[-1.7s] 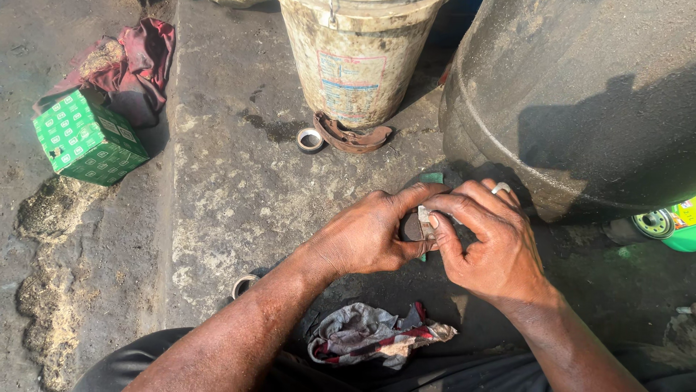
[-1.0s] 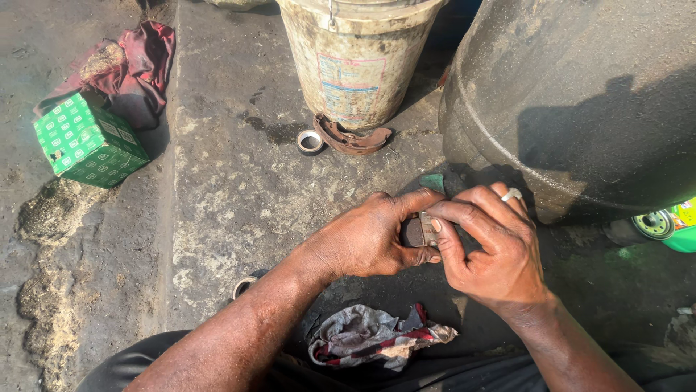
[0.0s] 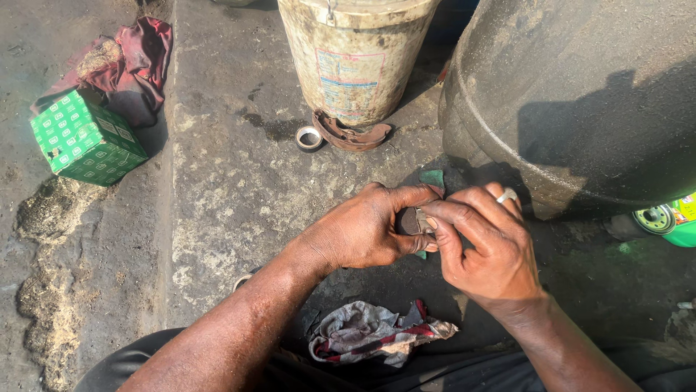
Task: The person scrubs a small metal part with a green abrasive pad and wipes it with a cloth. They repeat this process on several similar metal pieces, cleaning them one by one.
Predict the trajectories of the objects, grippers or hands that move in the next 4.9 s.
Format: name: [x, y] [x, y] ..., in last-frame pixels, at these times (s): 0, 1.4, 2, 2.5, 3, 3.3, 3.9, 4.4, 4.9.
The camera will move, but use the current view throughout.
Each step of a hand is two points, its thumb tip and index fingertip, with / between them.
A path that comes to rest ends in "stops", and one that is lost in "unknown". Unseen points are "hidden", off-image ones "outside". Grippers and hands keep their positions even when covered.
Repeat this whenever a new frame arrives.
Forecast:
curved metal brake shoe: [411, 222] [408, 223] [408, 226] [409, 232] [411, 230] [417, 221] [394, 194] [401, 223] [430, 227]
flat metal scraper blade: [423, 219] [419, 215] [421, 222] [422, 229] [424, 227] [451, 211] hidden hidden hidden
red and white checked cloth: [373, 334] [373, 334] [373, 334] [373, 334] [373, 334] [373, 334] [356, 340] [425, 223] [479, 210]
left hand: [435, 249]/[441, 201] [432, 251]/[435, 199] [425, 255]/[431, 206] [431, 267]/[431, 219] [439, 263]/[434, 216] [443, 251]/[432, 205] [388, 216]/[381, 187] [422, 253]/[417, 221] [430, 250]/[424, 226]
right hand: [434, 218]/[430, 207] [433, 215]/[426, 203] [434, 219]/[427, 211] [434, 227]/[425, 221] [435, 230]/[432, 226] [457, 210]/[457, 197] [389, 352]/[381, 320] [431, 225]/[422, 205] [476, 169]/[468, 170]

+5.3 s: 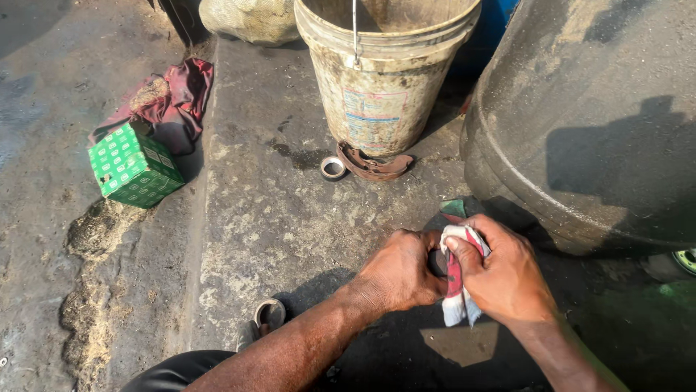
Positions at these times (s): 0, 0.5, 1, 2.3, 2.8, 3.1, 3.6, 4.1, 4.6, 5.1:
curved metal brake shoe: [437, 261] [429, 263] [392, 225] [424, 234] [426, 237] [426, 233] [425, 237] [431, 238] stops
red and white checked cloth: [459, 270] [460, 295] [440, 351] [434, 331] stops
left hand: [449, 284]/[442, 258] [439, 281]/[434, 255] [399, 244]/[393, 222] [443, 250]/[431, 208] [446, 247]/[437, 215] [442, 249]/[433, 215] [445, 248]/[436, 218] [451, 259]/[439, 202] [450, 251]/[446, 223] [450, 262]/[447, 222]
right hand: [454, 235]/[458, 229] [451, 267]/[447, 242] [436, 327]/[423, 287] [435, 224]/[436, 211] [434, 227]/[431, 217] [436, 222]/[436, 211] [438, 227]/[434, 219] [452, 219]/[447, 212] [440, 226]/[438, 223] [442, 225]/[440, 220]

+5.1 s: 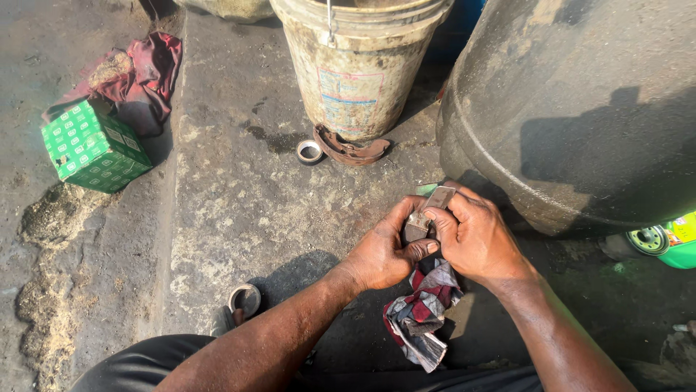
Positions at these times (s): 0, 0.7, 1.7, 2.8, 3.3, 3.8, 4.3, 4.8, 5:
curved metal brake shoe: [415, 228] [416, 226] [423, 230] [409, 272] [406, 267] [414, 263] [413, 254] stops
flat metal scraper blade: [437, 200] [436, 204] [430, 192] [469, 226] [457, 228] [436, 236] [453, 237] [438, 237] [442, 247]
left hand: [437, 246]/[436, 208] [438, 245]/[434, 207] [438, 246]/[432, 200] [431, 227]/[445, 202] [414, 209]/[437, 216] [417, 212]/[444, 224] [417, 207]/[444, 217] [419, 213]/[440, 223] [414, 211]/[438, 220]
right hand: [430, 210]/[429, 205] [431, 208]/[429, 208] [431, 202]/[431, 196] [457, 227]/[456, 211] [442, 231]/[441, 215] [432, 244]/[435, 239] [441, 242]/[441, 229] [436, 234]/[448, 233] [431, 249]/[439, 248]

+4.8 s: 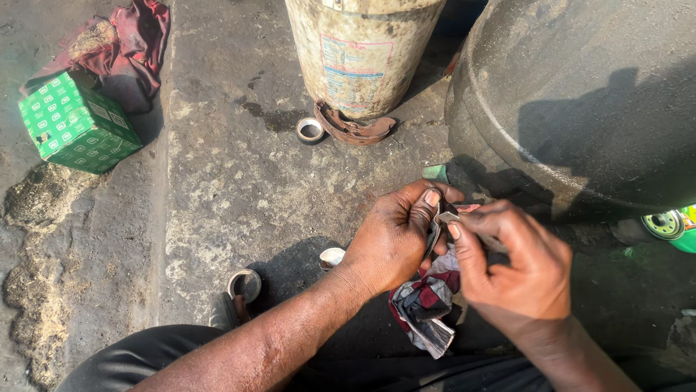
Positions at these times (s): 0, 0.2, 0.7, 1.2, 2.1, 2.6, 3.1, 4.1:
curved metal brake shoe: [433, 236] [428, 237] [428, 235] [427, 240] [428, 240] [427, 242] [416, 248] [426, 215]
flat metal scraper blade: [459, 223] [461, 235] [438, 212] [473, 228] [448, 224] [499, 197] [459, 214] [447, 195]
left hand: [434, 197]/[455, 208] [430, 195]/[454, 205] [434, 188]/[453, 188] [426, 189]/[454, 199] [426, 198]/[448, 219] [425, 186]/[456, 203] [416, 189]/[429, 215] [432, 208]/[437, 201]
right hand: [456, 220]/[470, 219] [449, 237]/[458, 236] [443, 223]/[450, 224] [455, 233]/[456, 219] [444, 229]/[455, 225] [497, 199]/[502, 190] [439, 234]/[428, 208] [455, 205]/[461, 189]

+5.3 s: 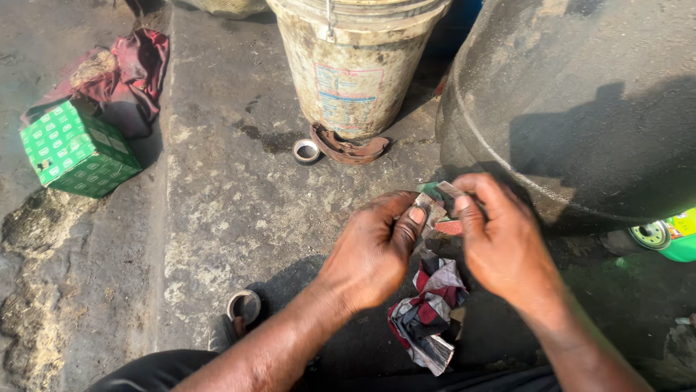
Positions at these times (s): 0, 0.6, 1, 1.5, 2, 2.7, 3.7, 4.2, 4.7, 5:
curved metal brake shoe: [425, 212] [398, 223] [398, 228] [397, 228] [395, 229] [393, 222] [398, 216] [400, 218] [393, 221] [393, 221]
flat metal scraper blade: [449, 192] [423, 222] [419, 228] [414, 230] [407, 234] [405, 231] [418, 222] [419, 222] [411, 230] [407, 230]
left hand: [429, 202]/[431, 191] [399, 236]/[403, 217] [404, 242]/[405, 222] [399, 242]/[403, 222] [396, 241]/[403, 223] [394, 238]/[402, 214] [403, 232]/[401, 208] [404, 233]/[405, 207] [403, 234]/[401, 211] [402, 231]/[401, 212]
right hand: [456, 198]/[454, 184] [435, 216]/[430, 211] [421, 222]/[414, 220] [420, 225]/[412, 226] [418, 227]/[411, 227] [417, 230]/[410, 228] [429, 214]/[423, 206] [424, 212]/[419, 205] [418, 217]/[412, 214] [417, 218]/[408, 217]

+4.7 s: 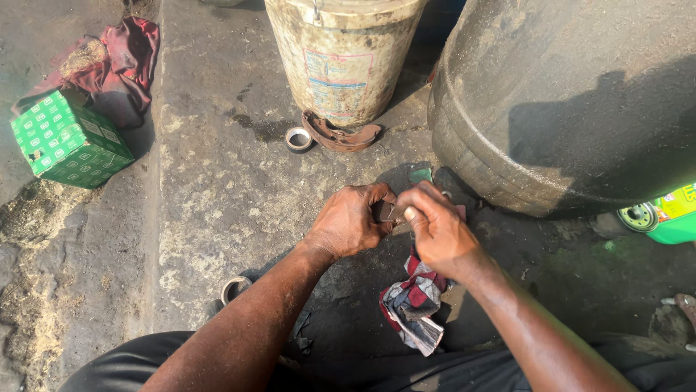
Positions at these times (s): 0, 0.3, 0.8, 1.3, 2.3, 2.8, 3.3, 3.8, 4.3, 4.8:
curved metal brake shoe: [384, 212] [384, 212] [390, 210] [387, 212] [388, 214] [396, 206] [398, 213] [394, 211] [395, 216] [386, 199]
flat metal scraper blade: [401, 221] [398, 221] [406, 215] [406, 213] [402, 215] [426, 191] [417, 206] [412, 207] [415, 213] [430, 206]
left hand: [394, 225]/[392, 203] [393, 222]/[392, 204] [394, 223]/[394, 199] [390, 226]/[393, 205] [392, 226]/[391, 204] [401, 221]/[396, 194] [406, 232]/[404, 208] [405, 231]/[403, 209] [404, 234]/[401, 213] [395, 215]/[390, 197]
right hand: [408, 208]/[403, 205] [408, 209]/[399, 208] [414, 206]/[407, 204] [412, 207]/[409, 200] [412, 210]/[403, 206] [434, 197]/[430, 183] [423, 207]/[420, 197] [422, 213]/[421, 204] [422, 210]/[420, 202] [436, 214]/[433, 203]

